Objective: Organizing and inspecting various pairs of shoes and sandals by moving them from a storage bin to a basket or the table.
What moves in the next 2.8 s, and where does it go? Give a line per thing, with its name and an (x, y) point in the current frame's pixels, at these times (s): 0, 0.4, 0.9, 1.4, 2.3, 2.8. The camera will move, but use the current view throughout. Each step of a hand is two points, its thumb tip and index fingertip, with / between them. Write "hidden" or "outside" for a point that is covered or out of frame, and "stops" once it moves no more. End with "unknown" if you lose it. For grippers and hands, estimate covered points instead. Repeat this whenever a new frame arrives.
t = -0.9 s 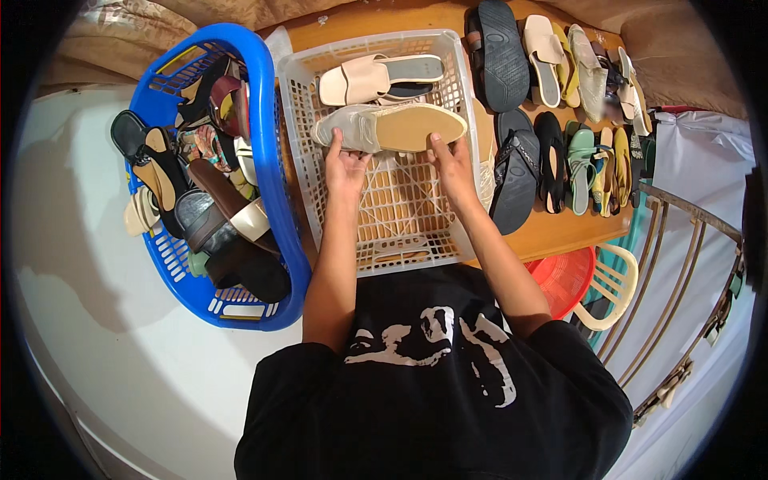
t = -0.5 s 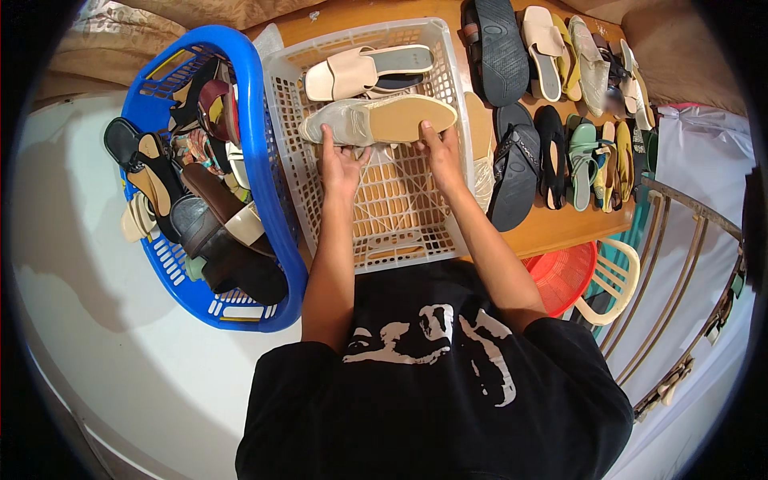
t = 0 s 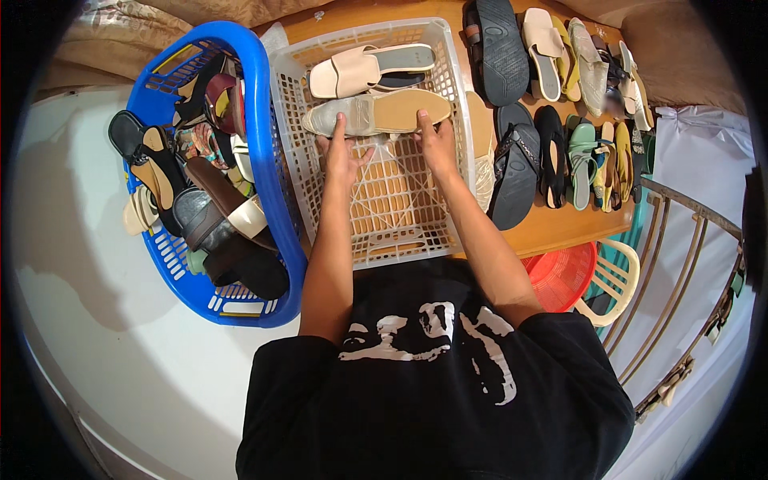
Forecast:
left hand: (342, 115)/(333, 119) (343, 114)/(333, 122) (337, 114)/(335, 122) (337, 117)/(334, 123) (357, 129)/(327, 134) (360, 129)/(353, 112)
right hand: (422, 110)/(420, 111) (420, 106)/(420, 109) (448, 107)/(425, 100) (446, 100)/(424, 98) (410, 123)/(426, 112) (410, 148)/(414, 98)

